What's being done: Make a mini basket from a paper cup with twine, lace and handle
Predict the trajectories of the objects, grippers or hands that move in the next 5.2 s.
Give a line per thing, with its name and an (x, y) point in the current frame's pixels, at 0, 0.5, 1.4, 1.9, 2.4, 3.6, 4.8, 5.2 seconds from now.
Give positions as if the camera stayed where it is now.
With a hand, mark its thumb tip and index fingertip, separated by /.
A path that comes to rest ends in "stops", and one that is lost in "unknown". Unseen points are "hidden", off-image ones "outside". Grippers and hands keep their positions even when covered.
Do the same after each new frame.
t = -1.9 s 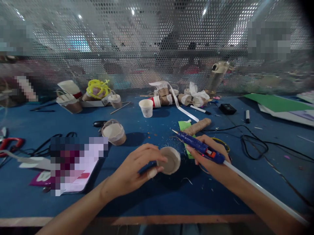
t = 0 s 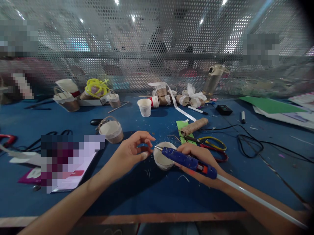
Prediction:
twine-wrapped paper cup with lace trim: (165, 157) (165, 157) (165, 157) (165, 157) (165, 157) (165, 157) (167, 160) (163, 163)
blue hot glue gun: (189, 163) (193, 163) (195, 164) (195, 165) (196, 165) (200, 172) (201, 173) (209, 171)
left hand: (151, 155)/(153, 143) (153, 154)/(153, 144) (151, 158)/(155, 144) (149, 158)/(155, 145) (149, 161)/(155, 145) (149, 158)/(158, 147) (156, 168)/(163, 147) (160, 173)/(164, 149)
right hand: (180, 166)/(181, 164) (182, 167)/(183, 164) (182, 167)/(184, 166) (183, 170)/(185, 166) (183, 169)/(185, 167) (185, 173)/(187, 172) (186, 173)/(189, 172) (189, 172)/(195, 171)

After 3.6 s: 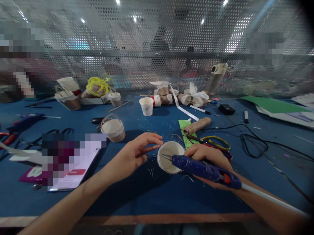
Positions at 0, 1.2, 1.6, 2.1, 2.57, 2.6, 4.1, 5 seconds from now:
twine-wrapped paper cup with lace trim: (171, 158) (171, 158) (167, 162) (163, 150) (163, 149) (163, 149) (169, 171) (177, 183)
blue hot glue gun: (206, 171) (207, 172) (216, 170) (216, 148) (219, 146) (219, 146) (201, 142) (171, 132)
left hand: (152, 157)/(161, 145) (159, 167)/(166, 146) (164, 173)/(167, 148) (159, 159)/(160, 136) (160, 162)/(159, 135) (160, 162)/(159, 135) (163, 185)/(167, 151) (171, 230)/(191, 183)
right hand: (190, 172)/(193, 171) (191, 172)/(194, 171) (195, 171)/(201, 170) (193, 151)/(198, 147) (198, 148)/(202, 148) (199, 148)/(203, 148) (189, 146)/(196, 147) (181, 141)/(174, 132)

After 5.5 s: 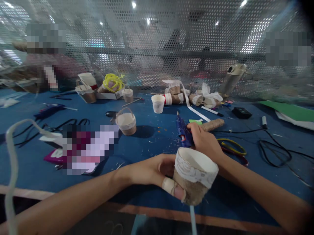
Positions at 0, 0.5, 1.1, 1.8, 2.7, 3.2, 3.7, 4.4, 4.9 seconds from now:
twine-wrapped paper cup with lace trim: (194, 176) (172, 139) (169, 143) (172, 145) (173, 155) (162, 133) (170, 143) (173, 146) (173, 147)
blue hot glue gun: (184, 133) (196, 140) (202, 134) (207, 135) (209, 139) (208, 137) (210, 132) stops
short piece of jute twine: (228, 174) (228, 174) (228, 174) (228, 174) (228, 174) (228, 174) (220, 171) (208, 167) (205, 155)
left hand: (186, 212)/(204, 178) (172, 158)/(173, 130) (169, 161)/(168, 138) (172, 163)/(172, 138) (170, 167)/(173, 144) (167, 150)/(164, 129) (171, 160)/(170, 134) (174, 164)/(172, 138) (173, 164)/(172, 139)
right hand: (192, 141)/(187, 131) (199, 137)/(192, 137) (210, 134)/(203, 133) (223, 137)/(210, 134) (222, 144)/(207, 136) (216, 133)/(216, 138) unknown

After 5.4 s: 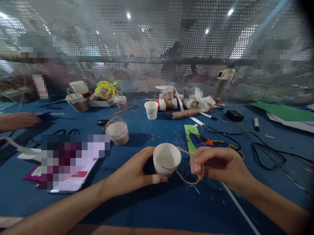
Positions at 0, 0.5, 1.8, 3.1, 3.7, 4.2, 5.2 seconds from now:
twine-wrapped paper cup with lace trim: (166, 161) (176, 165) (181, 168) stops
short piece of jute twine: (202, 174) (227, 131) (215, 167) (192, 144) (189, 144) (184, 146) (187, 146)
left hand: (167, 180)/(166, 154) (175, 187)/(176, 156) (187, 170)/(192, 153) (168, 144)/(167, 145) (176, 156)/(178, 153) (179, 161)/(187, 163) (173, 151)/(183, 151)
right hand: (200, 175)/(199, 165) (202, 148)/(197, 153) (192, 147)/(192, 154) (187, 133)/(192, 140) (192, 137)/(191, 141) (185, 134)/(190, 140) (192, 142)/(198, 153)

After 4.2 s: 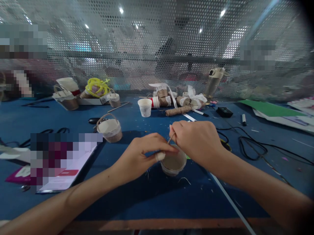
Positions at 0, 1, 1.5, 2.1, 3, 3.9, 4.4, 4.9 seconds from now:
short piece of jute twine: (171, 137) (178, 136) (177, 139) (176, 138) (175, 145) (175, 149) (173, 145) (175, 150)
left hand: (170, 154)/(177, 155) (164, 146)/(174, 145) (165, 147)/(174, 146) (163, 143)/(171, 137) (167, 151)/(172, 150) (169, 153)/(170, 158) (168, 148)/(168, 153) (165, 153)/(170, 152)
right hand: (177, 129)/(181, 135) (183, 137)/(189, 147) (183, 141)/(177, 139) (182, 143)/(180, 149) (182, 145)/(185, 152) (178, 148)/(181, 154) (180, 145)/(178, 149) (183, 154)/(180, 155)

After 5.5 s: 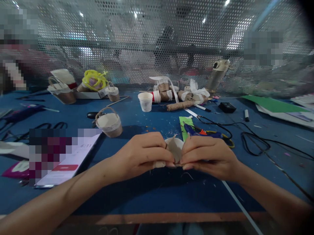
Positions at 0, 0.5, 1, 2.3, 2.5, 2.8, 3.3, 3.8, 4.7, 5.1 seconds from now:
short piece of jute twine: (178, 164) (180, 156) (178, 134) (177, 131) (177, 131) (177, 133) (179, 135) (179, 135) (177, 141) (177, 142)
left hand: (171, 166)/(174, 166) (170, 159)/(178, 155) (169, 144)/(174, 146) (169, 142)/(169, 144) (167, 141)/(168, 142) (167, 143)/(168, 144) (170, 145)/(169, 149) (169, 144)/(167, 148) (167, 151)/(166, 152) (166, 152)/(168, 154)
right hand: (186, 170)/(181, 171) (190, 160)/(189, 164) (190, 139)/(183, 142) (187, 141)/(183, 141) (187, 142)/(183, 142) (188, 142)/(185, 144) (189, 139)/(190, 148) (188, 139)/(190, 148) (186, 145)/(184, 153) (186, 146)/(185, 153)

